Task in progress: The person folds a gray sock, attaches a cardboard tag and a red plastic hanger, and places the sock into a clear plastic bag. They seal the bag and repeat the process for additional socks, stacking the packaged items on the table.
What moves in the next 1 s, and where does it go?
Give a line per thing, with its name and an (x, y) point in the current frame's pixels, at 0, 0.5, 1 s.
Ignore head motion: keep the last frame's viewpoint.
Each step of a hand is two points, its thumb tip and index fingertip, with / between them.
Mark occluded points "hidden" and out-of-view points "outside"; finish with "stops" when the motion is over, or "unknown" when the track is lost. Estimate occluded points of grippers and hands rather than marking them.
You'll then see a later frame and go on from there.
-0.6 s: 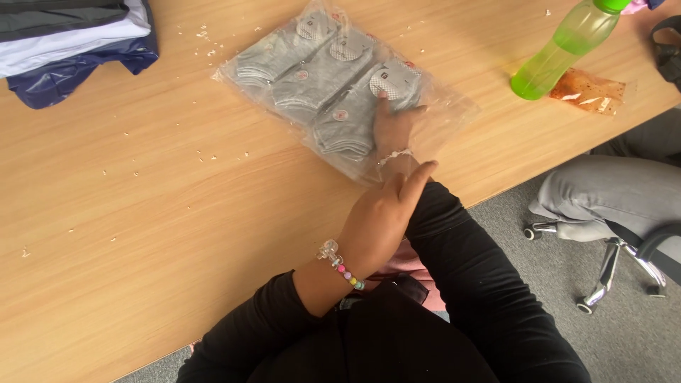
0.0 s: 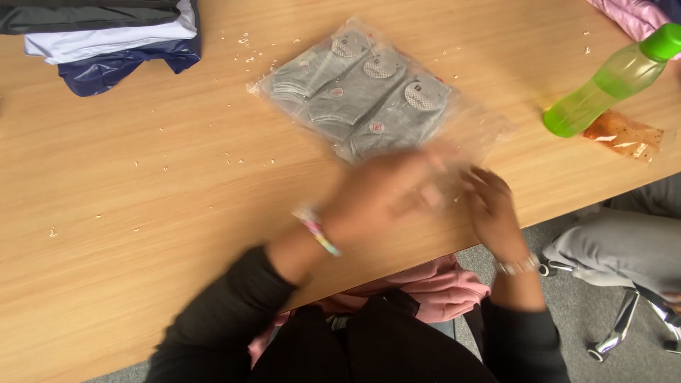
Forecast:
clear plastic bag of gray socks: (369, 103) (370, 112) (254, 169)
left hand: (427, 186)/(442, 141) (278, 80)/(263, 96) (140, 228)/(139, 238)
right hand: (470, 195)/(462, 179) (458, 148)/(482, 131) (364, 141)/(357, 100)

